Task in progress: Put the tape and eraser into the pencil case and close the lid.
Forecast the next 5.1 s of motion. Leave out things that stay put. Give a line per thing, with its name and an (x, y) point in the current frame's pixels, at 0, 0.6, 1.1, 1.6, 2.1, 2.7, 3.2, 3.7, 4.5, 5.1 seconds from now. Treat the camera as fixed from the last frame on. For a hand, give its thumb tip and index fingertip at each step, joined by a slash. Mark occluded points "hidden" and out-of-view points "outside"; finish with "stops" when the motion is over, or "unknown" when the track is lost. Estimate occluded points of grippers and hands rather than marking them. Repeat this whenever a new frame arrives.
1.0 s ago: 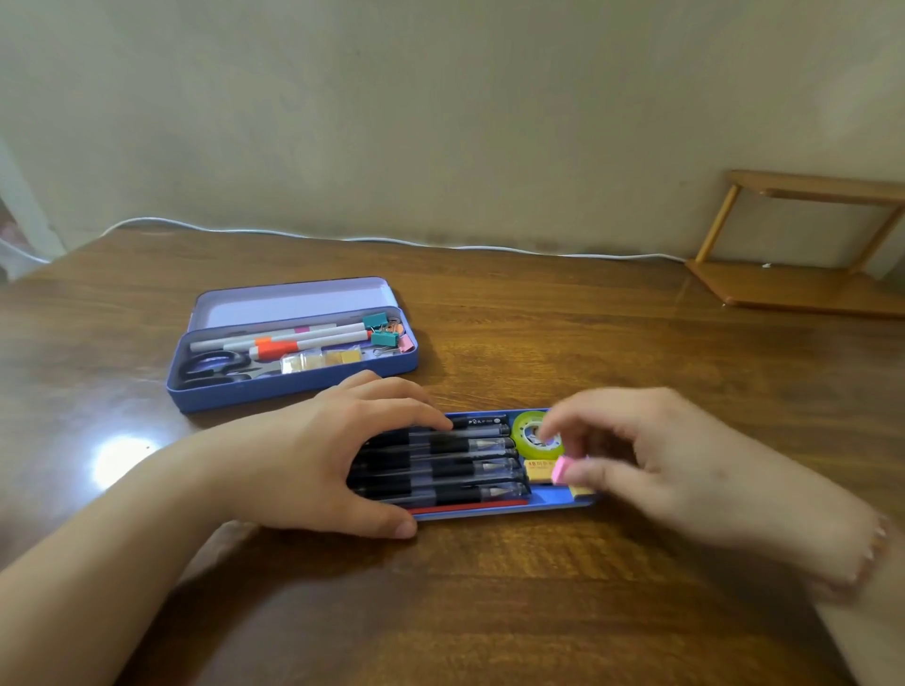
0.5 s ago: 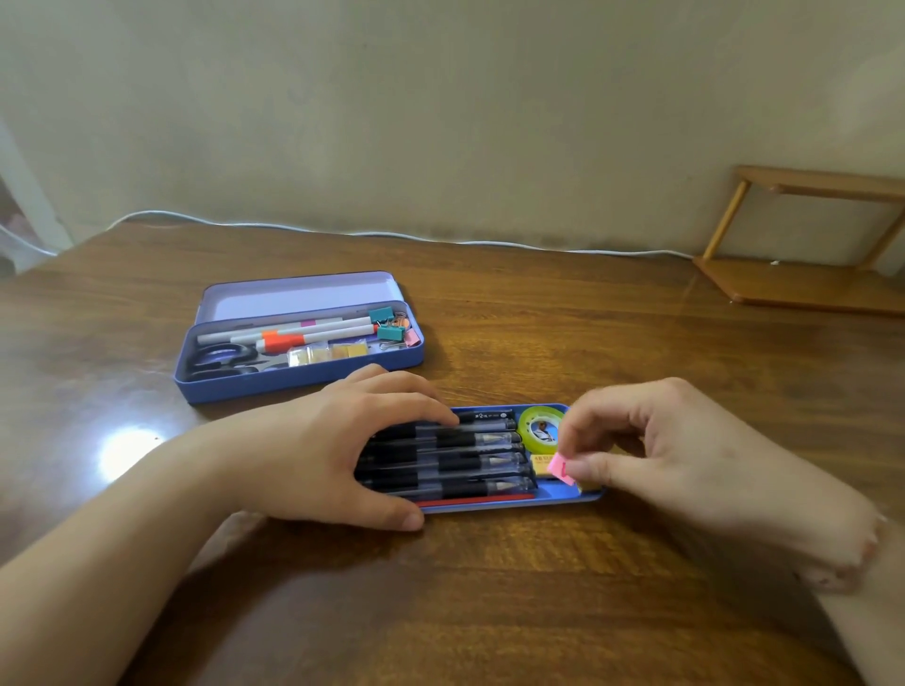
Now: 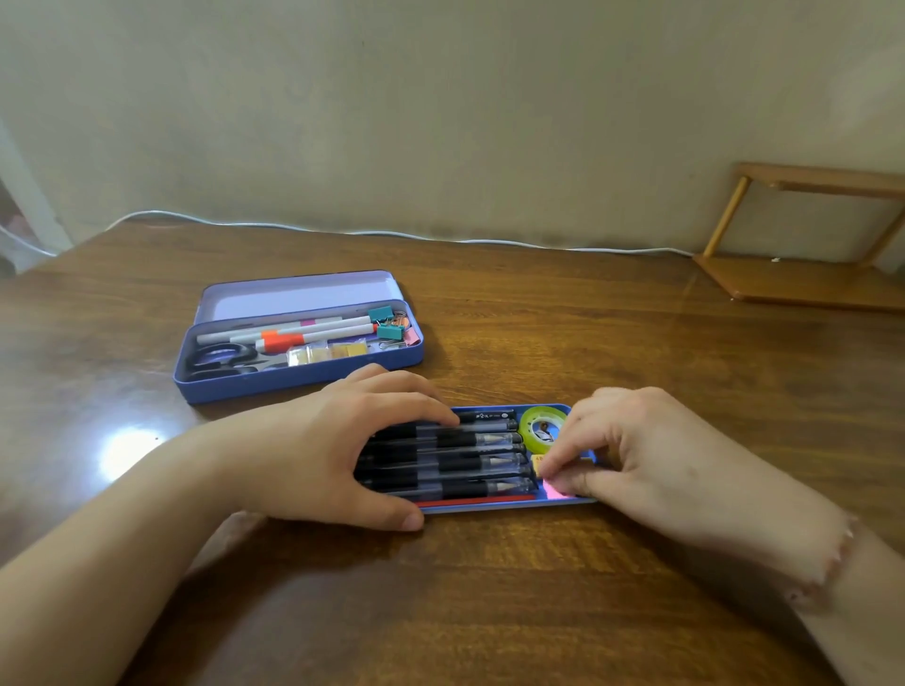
pink eraser: (556, 488) (557, 486) (569, 475) (635, 422) (511, 432) (512, 443) hidden hidden hidden (515, 440)
blue inner tray with pens: (478, 458) (469, 458) (461, 450) (509, 397) (404, 413) (403, 430) (401, 429) (405, 423) (405, 426) (419, 422)
blue tin pencil case with hinged lid: (298, 342) (298, 342) (308, 334) (405, 410) (396, 417) (405, 414) stops
left hand: (426, 528)/(469, 420) (426, 513)/(461, 403) (286, 387)/(278, 275) (369, 482)/(329, 296) (303, 503)/(258, 298) (327, 518)/(339, 394) (317, 453)/(324, 374) (352, 506)/(352, 373) (332, 526)/(312, 367) (289, 347)/(264, 317)
right hand: (545, 485)/(530, 472) (514, 542)/(498, 357) (494, 522)/(493, 336) (562, 476)/(544, 278) (446, 472)/(433, 322) (446, 459)/(425, 336) (461, 419)/(433, 354) (429, 484)/(422, 380) (450, 481)/(472, 407) (520, 339)/(531, 312)

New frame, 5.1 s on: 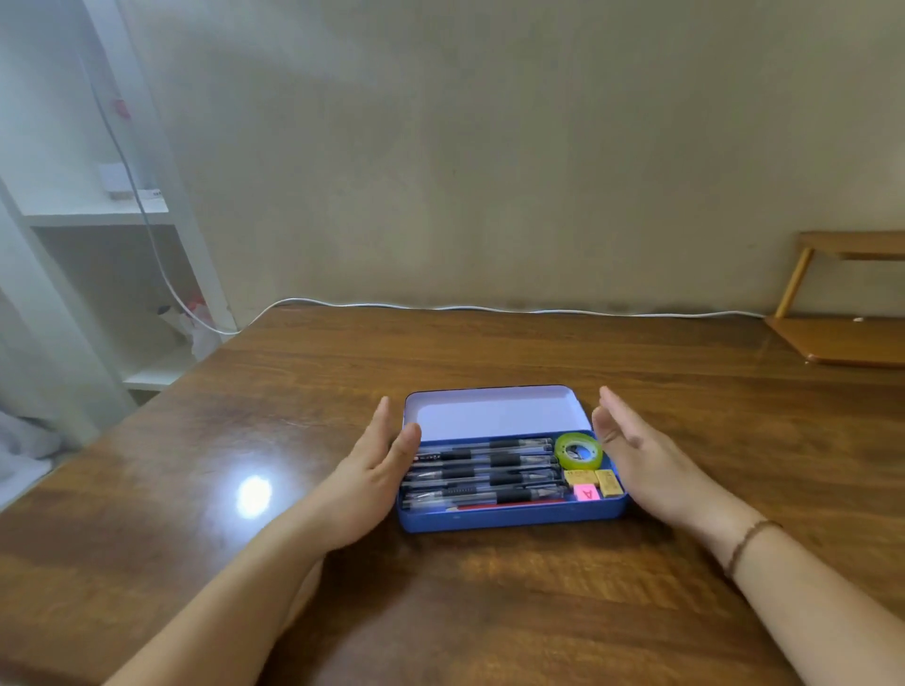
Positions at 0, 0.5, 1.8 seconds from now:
blue tin pencil case with hinged lid: (508, 467) (503, 465) (500, 411)
left hand: (419, 415)/(390, 388) (463, 487)/(413, 383) (459, 440)/(449, 408)
right hand: (586, 409)/(596, 382) (542, 484)/(577, 387) (552, 412)/(556, 398)

